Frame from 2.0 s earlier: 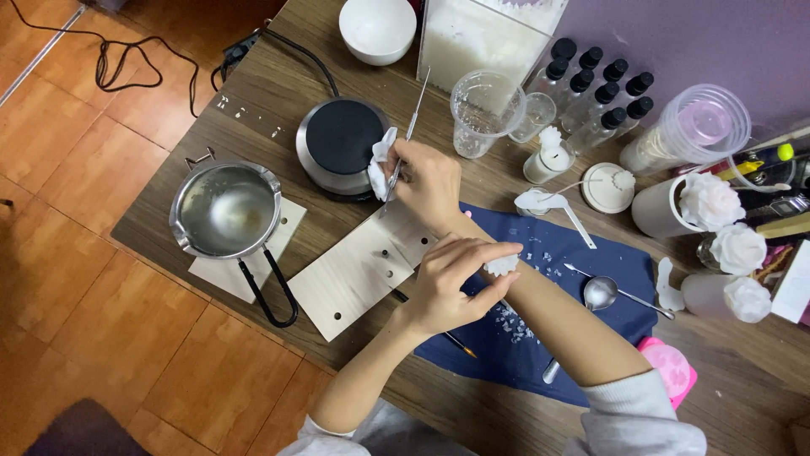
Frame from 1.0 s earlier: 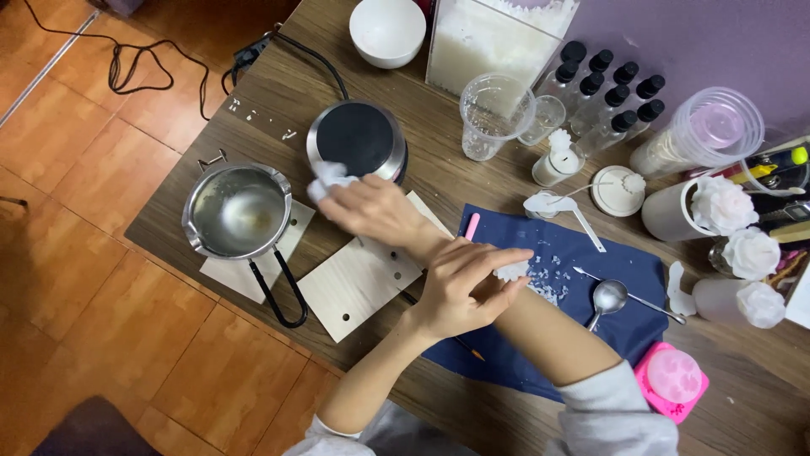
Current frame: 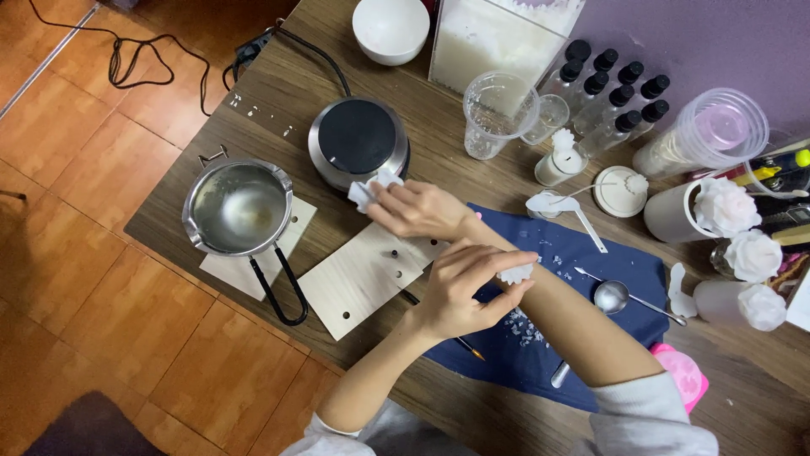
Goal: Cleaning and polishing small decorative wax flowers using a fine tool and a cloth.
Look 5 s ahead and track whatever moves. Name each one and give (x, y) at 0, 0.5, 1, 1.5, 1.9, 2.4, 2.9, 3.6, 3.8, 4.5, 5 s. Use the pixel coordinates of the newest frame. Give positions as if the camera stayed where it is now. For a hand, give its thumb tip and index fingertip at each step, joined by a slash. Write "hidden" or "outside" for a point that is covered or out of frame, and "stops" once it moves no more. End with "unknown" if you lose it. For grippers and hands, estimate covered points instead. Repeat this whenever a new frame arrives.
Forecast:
thin metal carving tool: (388, 171) (431, 141) (428, 153) (385, 178) (408, 195) (438, 218) (469, 241) (424, 209) stops
crumpled white tissue: (372, 189) (403, 129) (405, 153) (362, 186) (330, 182) (388, 187) (446, 174) (454, 181) stops
left hand: (530, 275)/(538, 253) (528, 280)/(536, 258) (530, 280)/(542, 256) (530, 283)/(541, 263) (531, 289)/(542, 268) (533, 287)/(545, 270) stops
right hand: (370, 204)/(381, 205) (418, 145)/(422, 146) (411, 165)/(421, 168) (369, 195)/(378, 195) (337, 193)/(341, 202) (395, 209)/(399, 210) (440, 215)/(441, 206) (423, 210)/(421, 208) (418, 211)/(419, 209) (407, 227)/(416, 215) (411, 224)/(416, 211)

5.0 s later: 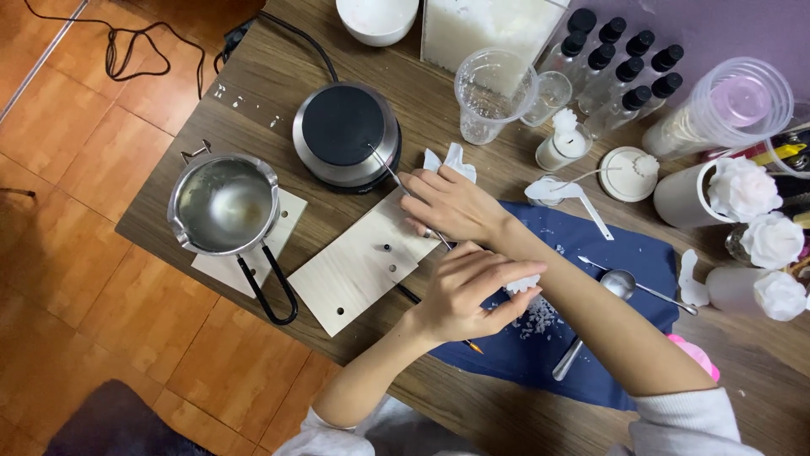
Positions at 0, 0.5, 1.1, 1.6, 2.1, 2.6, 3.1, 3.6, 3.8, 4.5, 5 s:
small white wax flower: (521, 282) (503, 257) (494, 251) (501, 231) stops
thin metal carving tool: (415, 204) (432, 217) (720, 354) (587, 340) (576, 332) (575, 334) (563, 334) (563, 328) stops
left hand: (537, 282)/(547, 263) (522, 261)/(524, 236) (511, 259)/(506, 234) (509, 244)/(514, 214) (507, 243)/(510, 210) (509, 244)/(515, 212) (508, 244)/(516, 214) (504, 243)/(497, 193) stops
right hand: (405, 217)/(411, 202) (411, 205)/(414, 198) (636, 329)/(594, 279) (540, 303)/(536, 290) (537, 297)/(533, 285) (538, 294)/(531, 284) (530, 293)/(528, 281) (529, 288)/(531, 274) (528, 288)/(532, 274) (548, 286)/(529, 268) (541, 284)/(534, 269)

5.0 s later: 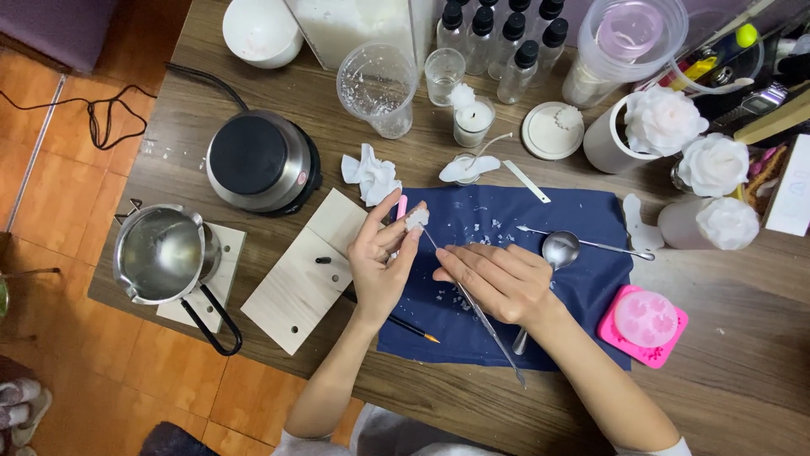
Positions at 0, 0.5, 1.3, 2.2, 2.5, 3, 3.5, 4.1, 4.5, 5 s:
small white wax flower: (416, 219) (419, 222) (425, 224) (421, 223) (421, 224) (361, 202) (400, 229) (398, 223) (390, 227) (382, 234)
thin metal carving tool: (475, 307) (481, 300) (502, 297) (503, 292) (518, 275) (499, 261) (431, 224) (432, 223) (454, 232) (448, 250)
left hand: (419, 233)/(402, 190) (420, 233)/(403, 190) (424, 240)/(409, 195) (420, 234)/(407, 193) (420, 234)/(406, 195) (352, 205)/(349, 178) (379, 217)/(395, 202) (373, 209)/(390, 196) (384, 204)/(391, 206) (388, 205)/(385, 210)
right hand: (443, 271)/(438, 257) (449, 267)/(445, 255) (468, 270)/(459, 254) (455, 263)/(458, 250) (463, 249)/(461, 247) (458, 239)/(453, 237) (410, 214)/(401, 203) (407, 219)/(406, 215) (423, 222)/(414, 215) (418, 236)/(408, 233)

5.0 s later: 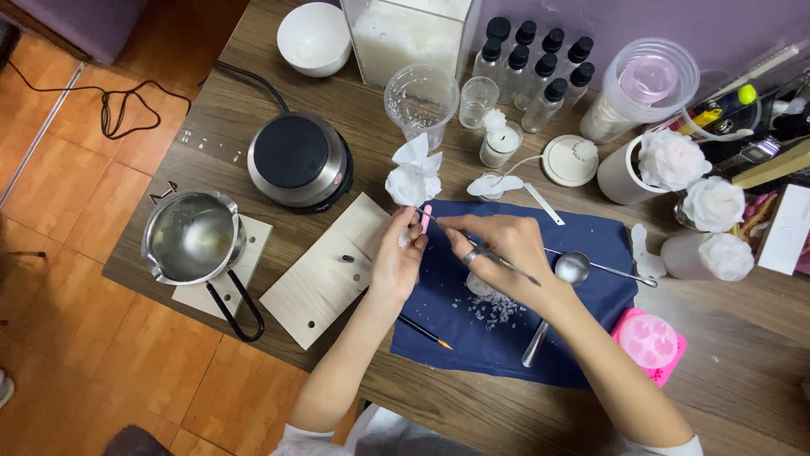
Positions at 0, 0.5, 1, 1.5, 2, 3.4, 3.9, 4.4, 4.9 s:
small white wax flower: (404, 236) hidden hidden hidden hidden (411, 197) (403, 204) (407, 212) (415, 215)
thin metal carving tool: (478, 247) (444, 278) (340, 209) (342, 197) (343, 194) (364, 193) (358, 191) (349, 187) (349, 190)
crumpled white tissue: (414, 172) (439, 178) stops
left hand: (412, 208)/(409, 213) (399, 206)/(401, 217) (415, 204)/(425, 198) (433, 217)/(433, 217) (413, 238)/(411, 234) (417, 212)/(403, 177) (420, 217)/(390, 190) (424, 218)/(399, 195) (432, 220)/(404, 201)
right hand: (452, 232)/(441, 229) (432, 257)/(421, 254) (331, 203)/(327, 202) (344, 197)/(330, 187) (357, 196)/(333, 183) (362, 203)/(333, 172) (367, 235)/(340, 188) (360, 228)/(333, 189) (356, 223)/(332, 187)

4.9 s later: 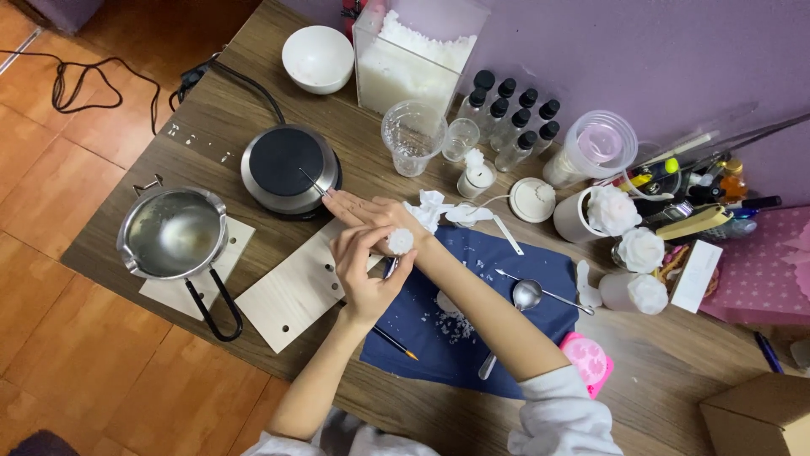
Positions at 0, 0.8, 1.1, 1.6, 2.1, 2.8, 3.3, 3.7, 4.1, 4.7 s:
right hand: (343, 242)/(322, 205) (337, 230)/(318, 206) (336, 236)/(323, 214) (338, 225)/(317, 204) (339, 221)/(315, 203) (336, 222)/(313, 204) (339, 223)/(318, 205) (338, 227)/(317, 204) stops

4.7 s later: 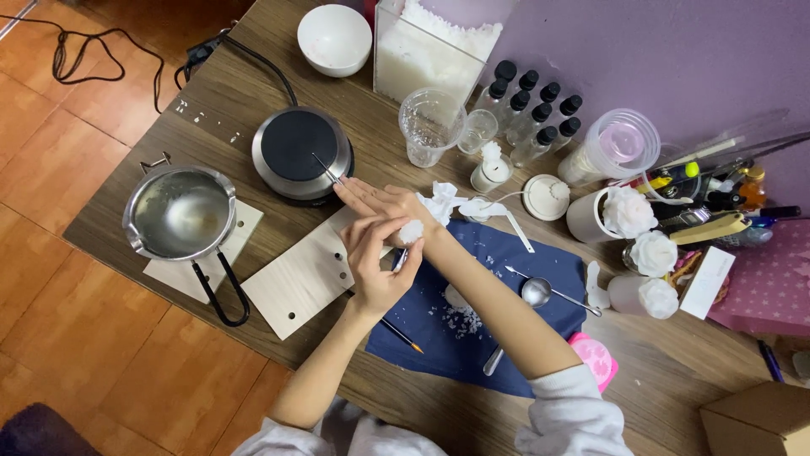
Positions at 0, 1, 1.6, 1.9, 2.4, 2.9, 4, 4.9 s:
small white wax flower: (411, 232) (401, 242) (399, 239) (398, 239) (396, 238) (393, 237) (406, 231) (414, 223)
thin metal carving tool: (348, 195) (360, 177) (351, 164) (351, 164) (361, 172) (362, 171) (437, 174) (463, 309)
left hand: (421, 235)/(407, 219) (414, 245)/(392, 226) (411, 242)/(391, 223) (410, 242)/(390, 224) (410, 245)/(386, 226) (405, 241)/(379, 222) (415, 239)/(396, 216) (418, 232)/(411, 205)
right hand: (357, 216)/(334, 188) (352, 180)/(340, 171) (343, 169)/(338, 169) (343, 171)/(343, 174) (343, 171)/(340, 159) (352, 173)/(361, 180) (395, 164)/(389, 130) (462, 295)/(438, 293)

